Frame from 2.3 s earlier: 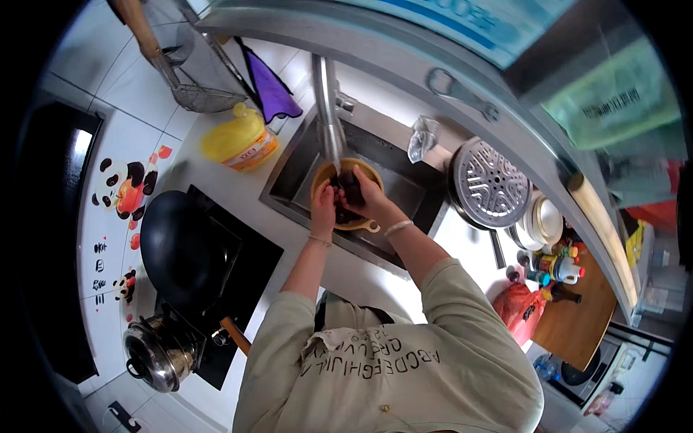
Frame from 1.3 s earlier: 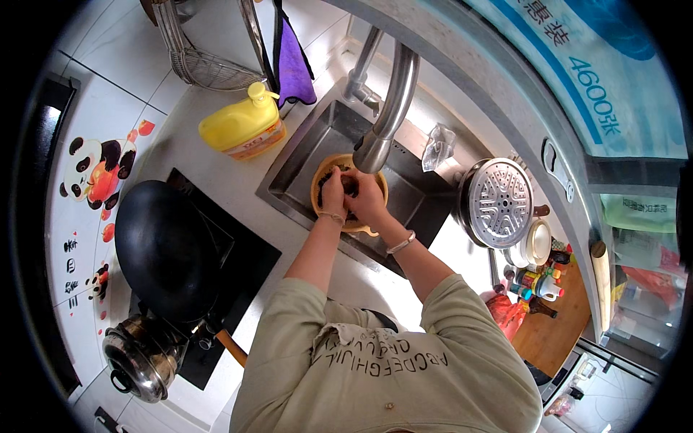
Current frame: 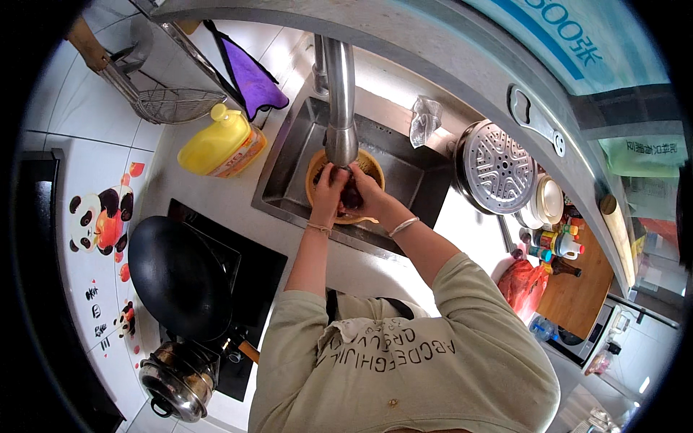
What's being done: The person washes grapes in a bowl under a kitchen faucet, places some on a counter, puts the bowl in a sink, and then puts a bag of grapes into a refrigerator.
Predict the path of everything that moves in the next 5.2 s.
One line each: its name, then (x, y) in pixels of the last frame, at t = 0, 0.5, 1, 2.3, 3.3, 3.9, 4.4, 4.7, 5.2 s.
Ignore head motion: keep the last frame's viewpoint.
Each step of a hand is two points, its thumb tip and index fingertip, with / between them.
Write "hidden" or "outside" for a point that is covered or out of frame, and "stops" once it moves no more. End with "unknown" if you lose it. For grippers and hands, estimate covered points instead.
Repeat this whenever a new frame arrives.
dark purple plum: (340, 176) (311, 179) hidden (325, 190) (442, 245) (456, 256) stops
dark purple plum: (352, 197) (342, 182) (349, 174) (352, 181) (468, 257) stops
dark purple plum: (525, 235) (525, 235) (525, 235) (525, 235) (525, 235) (521, 233) (530, 263) (418, 235) hidden
dark purple plum: (518, 253) (518, 253) (518, 253) (518, 253) (518, 253) (519, 262) (520, 271) (419, 249) hidden
left hand: (329, 166)/(340, 165) (296, 167)/(310, 168) (329, 170)/(332, 172) (312, 173)/(325, 173) (435, 246)/(438, 235) (436, 249)/(426, 234) (416, 253)/(414, 247) (397, 217)/(403, 212) (334, 159)/(349, 164)
right hand: (351, 161)/(334, 182) (337, 167)/(330, 168) (350, 159)/(339, 156) (354, 163)/(346, 169) (458, 260)/(471, 250) (510, 240)/(527, 229) (529, 263)/(531, 257) (422, 218)/(408, 224) (345, 162)/(336, 170)

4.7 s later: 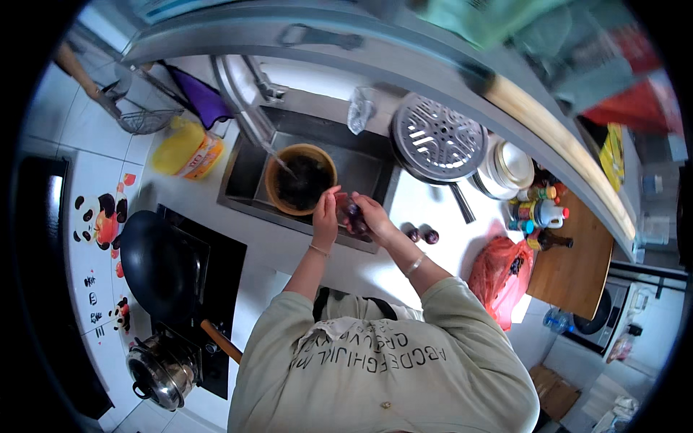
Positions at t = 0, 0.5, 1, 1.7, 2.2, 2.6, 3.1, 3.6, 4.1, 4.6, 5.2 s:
dark purple plum: (353, 210) hidden hidden (281, 172) (275, 165) (282, 181) (310, 170) (292, 182) (299, 168) (314, 187) (313, 191)
dark purple plum: (358, 225) hidden hidden hidden hidden hidden (280, 175) hidden hidden hidden (322, 208)
left hand: (332, 196)/(341, 192) (279, 154)/(293, 158) (275, 158)/(286, 155) (276, 163)/(289, 160) (266, 163)/(282, 157) (277, 166)/(284, 160) (279, 168)/(284, 167) (277, 154)/(289, 157) (288, 159)/(297, 157) (298, 116)/(303, 115) (289, 110)/(296, 105)
right hand: (356, 193)/(346, 202) (286, 154)/(283, 164) (278, 160)/(279, 164) (278, 181)/(277, 165) (277, 169)/(275, 168) (280, 164)/(275, 163) (312, 155)/(306, 159) (294, 159)/(290, 165) (290, 175)/(294, 167) (309, 195)/(310, 186) (311, 195)/(312, 188)

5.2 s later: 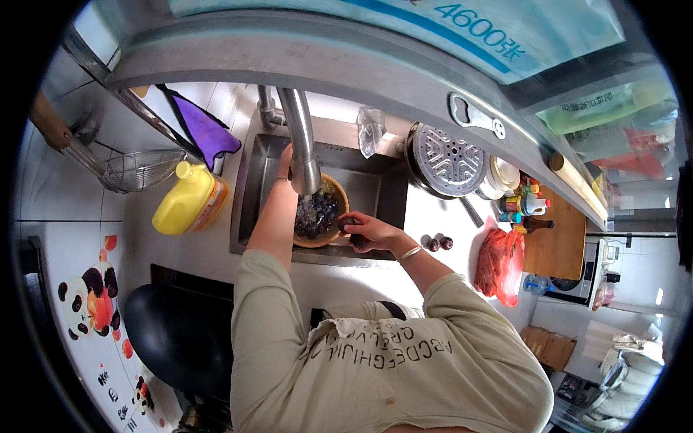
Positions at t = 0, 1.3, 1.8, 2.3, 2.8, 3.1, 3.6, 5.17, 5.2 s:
dark purple plum: (432, 245) hidden (399, 263) (317, 240) (302, 225) (306, 216) hidden (322, 237) (320, 236)
dark purple plum: (446, 242) (439, 239) (397, 246) (310, 224) (290, 211) (295, 203) (299, 202) (321, 217) (319, 215)
dark purple plum: (348, 224) (457, 269) (444, 261) (402, 228) (352, 189) (320, 165) (306, 193) (353, 212) (356, 211)
dark purple plum: (357, 239) (453, 281) (444, 276) hidden hidden hidden (313, 208) (365, 227) (368, 225)
left hand: (301, 138)/(304, 131) (431, 253)/(447, 239) (393, 246)/(396, 239) (299, 223)/(301, 214) (288, 210)/(288, 205) (296, 199)/(293, 195) (298, 195)/(301, 194) (335, 230)/(331, 218) (336, 229)/(333, 217)
right hand: (345, 229)/(340, 220) (458, 267)/(455, 262) (445, 260)/(439, 255) (332, 176)/(334, 178) (292, 126)/(301, 122) (305, 145)/(304, 145) (301, 185)/(296, 188) (358, 218)/(348, 213) (360, 214)/(349, 209)

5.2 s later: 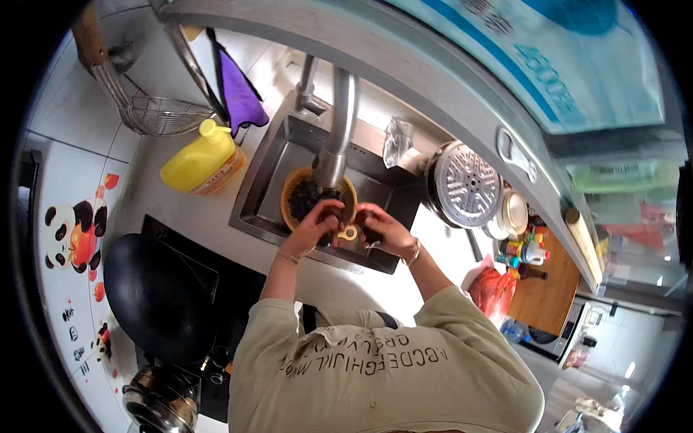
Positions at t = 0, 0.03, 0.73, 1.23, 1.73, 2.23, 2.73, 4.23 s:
dark purple plum: (326, 235) (325, 233) hidden hidden hidden hidden (433, 273) hidden
dark purple plum: (329, 214) (328, 212) hidden hidden (441, 251) stops
dark purple plum: (363, 218) (367, 217) (377, 263) (416, 290) (436, 274) (451, 260) stops
dark purple plum: (371, 235) (375, 234) (397, 279) (411, 309) (441, 270) (443, 274) (443, 274) hidden
left hand: (341, 231)/(339, 218) (342, 230)/(342, 217) (371, 245)/(394, 250) (410, 282)/(424, 279) (441, 273)/(452, 259) (438, 285)/(457, 265) (353, 272)/(346, 256) (298, 248)/(287, 238)
right hand: (367, 225)/(358, 217) (370, 221)/(360, 214) (386, 285)/(394, 260) (426, 306)/(438, 285) (440, 323)/(443, 314) (440, 318)/(442, 308) (369, 262)/(370, 247) (355, 227)/(355, 231)

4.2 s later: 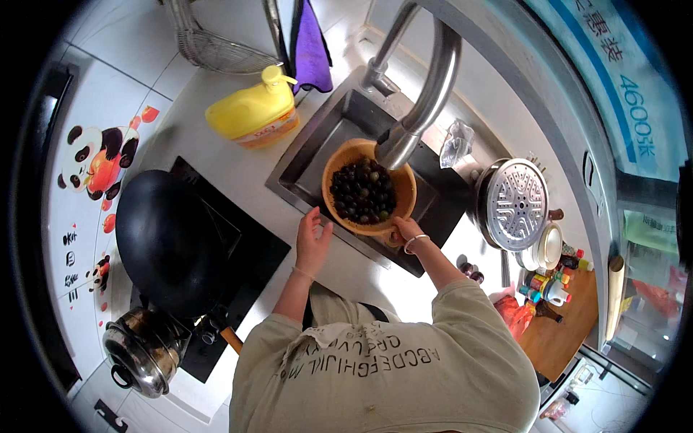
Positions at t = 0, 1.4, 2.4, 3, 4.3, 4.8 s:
yellow colander of grapes: (368, 188) (397, 220) (380, 223) (373, 226) (306, 228) (320, 217)
gray plastic basin: hidden (353, 176) (353, 176) (353, 176) (369, 182) (443, 184)
left hand: (331, 225)/(322, 212) (364, 249)/(352, 216) (350, 259)/(341, 228) (343, 261)/(333, 232) (289, 275)/(280, 254) (296, 260)/(287, 239)
right hand: (392, 219)/(390, 223) (374, 205)/(376, 202) (451, 207)/(456, 196) (432, 183)/(438, 184) (380, 211)/(383, 203) (441, 212)/(462, 190)

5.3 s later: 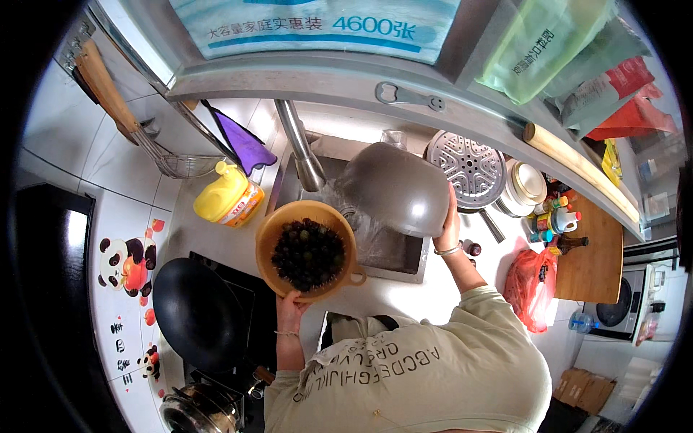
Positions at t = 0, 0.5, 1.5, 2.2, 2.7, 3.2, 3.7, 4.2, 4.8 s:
yellow colander of grapes: (306, 251) (315, 247) (325, 266) (311, 263) (322, 248) (326, 241) (322, 233) stops
gray plastic basin: (394, 189) (381, 216) hidden hidden hidden hidden hidden hidden hidden
left hand: (297, 293)/(289, 278) (298, 289)/(297, 275) (298, 292)/(284, 273) (318, 302)/(332, 299) (320, 288)/(315, 282) (322, 277)/(321, 271) (318, 269)/(320, 269) (317, 260)/(319, 261) (318, 259)/(312, 255)
right hand: (437, 210)/(452, 184) (397, 246)/(400, 230) (364, 273)/(361, 273) (362, 260)/(367, 259) (311, 141)/(322, 141) (362, 193)/(365, 197) (364, 267)/(352, 249) (370, 269)/(356, 255) (371, 274)/(356, 258)

